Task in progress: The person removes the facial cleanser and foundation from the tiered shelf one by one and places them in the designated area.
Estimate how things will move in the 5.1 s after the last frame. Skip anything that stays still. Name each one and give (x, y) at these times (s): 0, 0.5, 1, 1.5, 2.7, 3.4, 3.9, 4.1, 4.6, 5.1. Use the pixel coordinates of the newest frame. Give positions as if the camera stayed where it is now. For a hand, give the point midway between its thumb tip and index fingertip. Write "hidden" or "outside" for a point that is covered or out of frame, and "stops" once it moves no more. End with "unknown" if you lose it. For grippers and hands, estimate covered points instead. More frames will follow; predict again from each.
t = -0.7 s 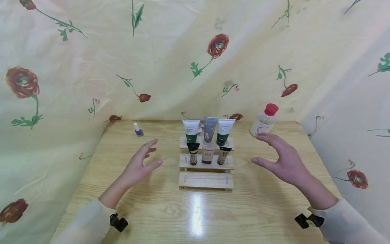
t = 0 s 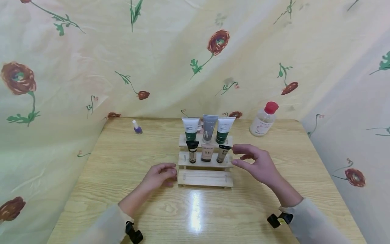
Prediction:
small tan foundation tube with black cap: (222, 154) (222, 154) (223, 154) (227, 152) (249, 161) stops
left hand: (182, 169) (186, 173) (186, 175) stops
right hand: (239, 154) (232, 154) (231, 155) (236, 152) (257, 157) (256, 153) (256, 152) (257, 151) (244, 140) (220, 150)

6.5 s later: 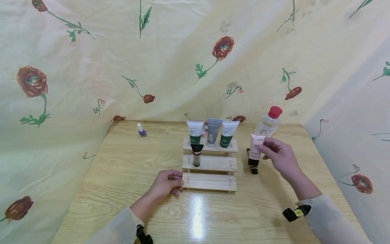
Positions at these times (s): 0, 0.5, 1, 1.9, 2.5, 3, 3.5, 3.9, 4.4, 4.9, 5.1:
pink BB cream tube: (256, 150) (268, 156) (266, 161) (268, 164) stops
black and beige foundation tube: (197, 155) (197, 155) (197, 155) (197, 155) (197, 155) (197, 155) (197, 156) (197, 156) (210, 155) (260, 151) (273, 152)
right hand: (265, 144) (277, 149) (274, 154) (278, 147) (242, 147) (210, 155) (204, 158) (203, 157) (217, 156) (264, 150) (278, 149)

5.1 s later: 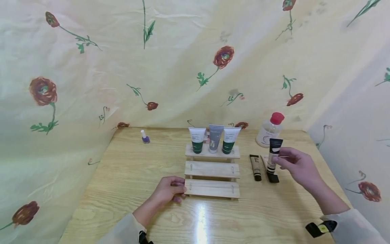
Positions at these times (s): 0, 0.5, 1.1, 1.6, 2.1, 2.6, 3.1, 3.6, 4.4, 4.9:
black and beige foundation tube: (274, 157) (288, 162) (289, 169) (290, 171) (281, 168) stops
white and green cleanser tube: (230, 140) (230, 140) (230, 140) (230, 140) (230, 140) (230, 140) (230, 140) (229, 140) (231, 139) (249, 142)
right hand: (281, 155) (295, 158) (295, 163) (294, 164) (297, 155) (271, 139) (246, 141) (239, 140) (239, 137) (258, 141)

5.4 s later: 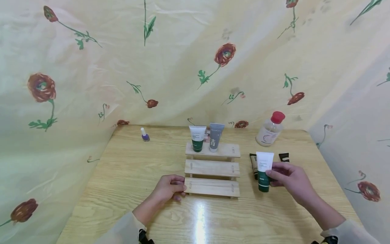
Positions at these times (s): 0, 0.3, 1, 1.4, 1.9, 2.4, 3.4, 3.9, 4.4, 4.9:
white and green cleanser tube: (264, 171) (263, 187) (262, 198) (263, 200) stops
grey cleanser tube: (215, 136) (215, 136) (215, 136) (215, 136) (215, 136) (215, 136) (215, 137) (215, 137) (235, 138) (276, 171)
right hand: (273, 169) (272, 184) (272, 194) (273, 196) (274, 193) (261, 154) (225, 136) (225, 136) (244, 135) (285, 165)

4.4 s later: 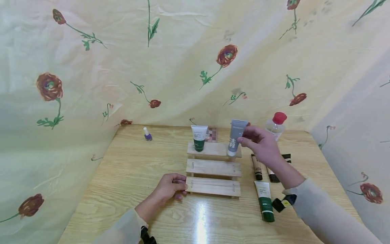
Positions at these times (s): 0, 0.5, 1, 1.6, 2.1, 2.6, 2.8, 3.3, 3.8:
grey cleanser tube: (236, 138) (276, 169) (291, 202) (282, 205) (281, 204) (285, 209) stops
right hand: (245, 135) (286, 166) (301, 196) (293, 200) (294, 199) (294, 184) (283, 169) (235, 147) (216, 138)

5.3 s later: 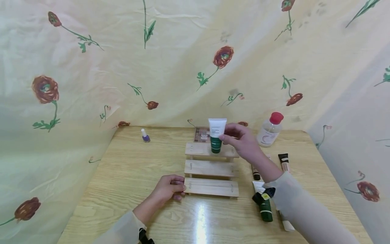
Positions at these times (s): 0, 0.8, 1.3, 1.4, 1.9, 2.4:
white and green cleanser tube: (217, 136) (288, 169) (306, 200) (305, 204) (294, 209) (294, 209)
right hand: (227, 134) (298, 165) (317, 194) (316, 197) (311, 198) (303, 200)

